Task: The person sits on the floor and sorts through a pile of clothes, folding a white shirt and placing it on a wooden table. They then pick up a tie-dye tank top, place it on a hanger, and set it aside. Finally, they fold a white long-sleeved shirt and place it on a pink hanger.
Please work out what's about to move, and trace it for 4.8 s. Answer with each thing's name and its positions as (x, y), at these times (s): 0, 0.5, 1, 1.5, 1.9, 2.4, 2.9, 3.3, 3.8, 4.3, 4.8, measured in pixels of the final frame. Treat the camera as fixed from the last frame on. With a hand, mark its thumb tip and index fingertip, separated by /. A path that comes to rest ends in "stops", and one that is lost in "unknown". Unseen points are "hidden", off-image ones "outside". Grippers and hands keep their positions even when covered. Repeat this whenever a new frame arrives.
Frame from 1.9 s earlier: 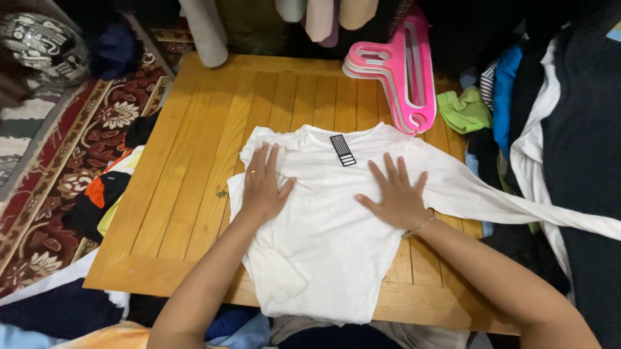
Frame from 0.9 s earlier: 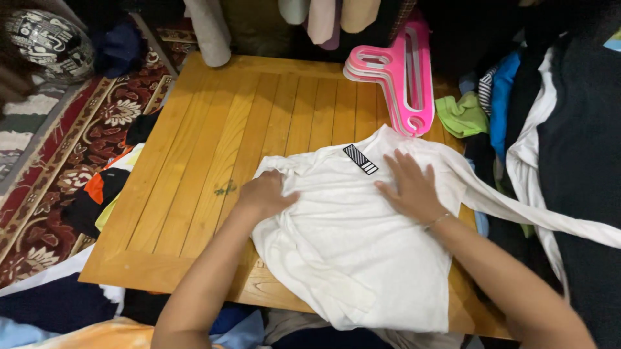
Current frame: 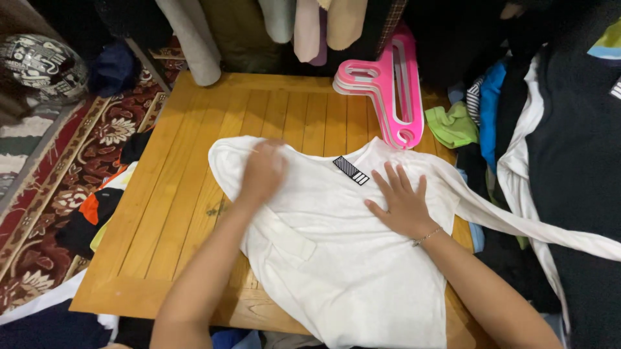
white long-sleeved shirt: (347, 238) (346, 247) (348, 245) (359, 243) (361, 239) (355, 243) stops
pink plastic hanger: (390, 85) (390, 85) (390, 85) (390, 85) (390, 83) (377, 109) (383, 119) (393, 166) (398, 141) (399, 140) (406, 134)
left hand: (277, 157)/(273, 149) (296, 200)/(281, 187) (303, 172)/(294, 150) (345, 157)/(347, 141) (343, 153)/(347, 142) (352, 150)/(354, 138) (319, 153)/(331, 143) (325, 167)/(342, 162) (354, 190)/(366, 174) (354, 174)/(358, 163) (331, 156)/(328, 141)
right hand: (365, 200)/(373, 173) (373, 208)/(391, 182) (382, 191)/(390, 176) (402, 145)/(420, 118) (398, 147)/(395, 137) (351, 189)/(352, 183) (387, 175)/(397, 135) (412, 207)/(410, 147) (412, 183)/(424, 130) (412, 180)/(425, 131) (414, 175)/(432, 125)

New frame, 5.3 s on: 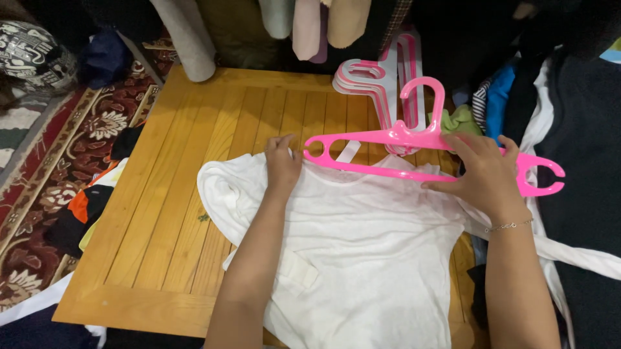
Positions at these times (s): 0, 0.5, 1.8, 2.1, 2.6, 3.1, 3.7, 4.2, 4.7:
pink plastic hanger: (427, 147) (420, 151) (418, 142) (419, 143) (416, 146) (422, 143) (402, 147) (405, 144) (400, 146)
left hand: (294, 152)/(293, 135) (289, 153)/(291, 139) (289, 146)/(295, 133) (290, 147)/(293, 149) (288, 148)/(290, 149) (292, 145)/(296, 146) (289, 148)/(292, 132) stops
right hand: (427, 187)/(443, 140) (424, 189)/(435, 143) (419, 178)/(435, 136) (419, 177)/(435, 137) (417, 178)/(430, 141) (420, 175)/(435, 137) (401, 179)/(418, 142) (403, 178)/(421, 141) (396, 179)/(414, 144)

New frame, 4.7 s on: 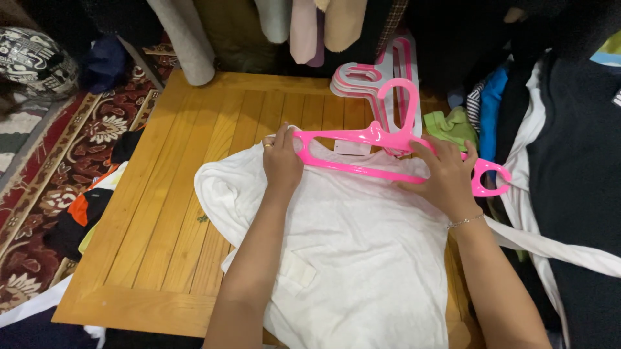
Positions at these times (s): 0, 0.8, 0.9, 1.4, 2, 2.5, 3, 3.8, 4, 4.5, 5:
white long-sleeved shirt: (353, 248) (356, 250) (355, 249) (354, 247) (358, 252) (355, 259) (351, 260) (346, 264) (342, 265) (334, 248) (335, 246)
pink plastic hanger: (398, 147) (388, 152) (388, 151) (389, 151) (379, 159) (361, 169) (355, 175) (339, 185) (340, 181) (365, 158) (367, 157)
left hand: (289, 149)/(291, 130) (302, 157)/(308, 131) (302, 157)/(307, 129) (282, 159)/(290, 131) (319, 191)/(322, 141) (334, 203)/(339, 148) (343, 210)/(347, 150) (325, 157)/(319, 130) (338, 159)/(342, 143) (238, 171)/(212, 164) (184, 165)/(197, 164)
right hand: (395, 180)/(412, 145) (384, 184)/(402, 148) (385, 185)/(404, 148) (386, 184)/(405, 149) (382, 194)/(395, 155) (367, 203)/(380, 164) (356, 210)/(371, 172) (347, 220)/(356, 181) (344, 218)/(356, 180) (359, 192)/(382, 159) (363, 190)/(385, 158)

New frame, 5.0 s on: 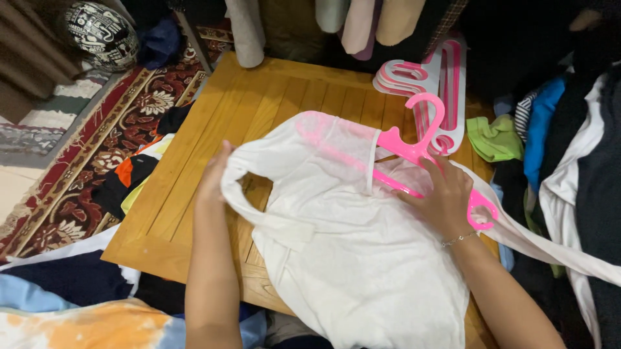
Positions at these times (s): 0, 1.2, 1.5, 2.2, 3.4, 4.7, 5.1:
white long-sleeved shirt: (359, 240) (367, 250) (364, 250) (357, 246) (350, 244) (356, 246) (359, 246)
pink plastic hanger: (403, 157) (381, 170) (365, 170) (345, 171) (348, 150) (335, 145) (340, 149)
left hand: (226, 144)/(237, 146) (334, 195)/(334, 150) (348, 204)/(351, 156) (319, 155)/(322, 150) (311, 191)/(313, 143) (300, 185)/(295, 139) (299, 190)/(298, 143)
right hand: (394, 190)/(421, 160) (379, 204)/(398, 170) (362, 203)/(378, 170) (348, 203)/(360, 169) (363, 186)/(372, 167) (387, 192)/(393, 184) (420, 180)/(431, 184)

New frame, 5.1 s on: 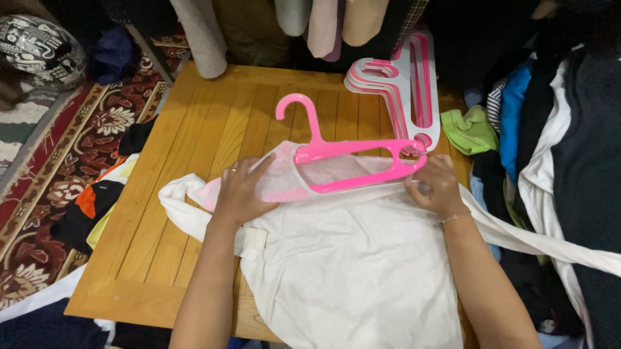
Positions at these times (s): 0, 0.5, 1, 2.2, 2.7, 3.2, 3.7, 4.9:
white long-sleeved shirt: (349, 257) (350, 258) (351, 260) (350, 261) (349, 258) (342, 257) (297, 229) (247, 164)
pink plastic hanger: (318, 157) (317, 164) (318, 165) (354, 171) (329, 160) (312, 165) (254, 138) (222, 75)
left hand: (279, 204)/(273, 156) (281, 203)/(280, 159) (279, 201)/(281, 160) (282, 207)/(277, 162) (264, 203)/(252, 162) (249, 201)/(236, 154) (268, 213)/(263, 176) (166, 175)/(149, 159)
right hand: (403, 181)/(414, 183) (422, 173)/(435, 184) (428, 172)/(441, 189) (389, 174)/(391, 163) (397, 178)/(409, 156) (368, 205)/(385, 165) (309, 173)/(323, 143) (265, 99)/(284, 78)

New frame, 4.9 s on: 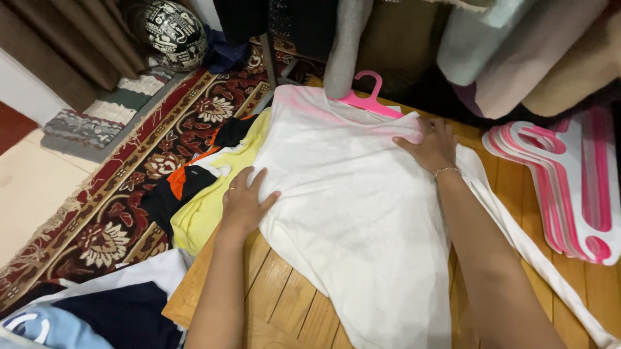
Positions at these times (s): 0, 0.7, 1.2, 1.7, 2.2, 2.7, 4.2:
white long-sleeved shirt: (357, 204) (351, 201) (351, 207) (346, 215) (331, 232) (325, 241) (335, 227)
left hand: (278, 194)/(263, 172) (245, 175)/(247, 175) (238, 181)/(219, 158) (236, 218)/(230, 190) (168, 216)/(162, 203) (178, 267)/(177, 247) (355, 198)/(353, 177)
right hand: (394, 140)/(417, 120) (407, 131)/(424, 120) (401, 193)/(401, 172) outside/(385, 304) outside outside (397, 150)/(396, 137)

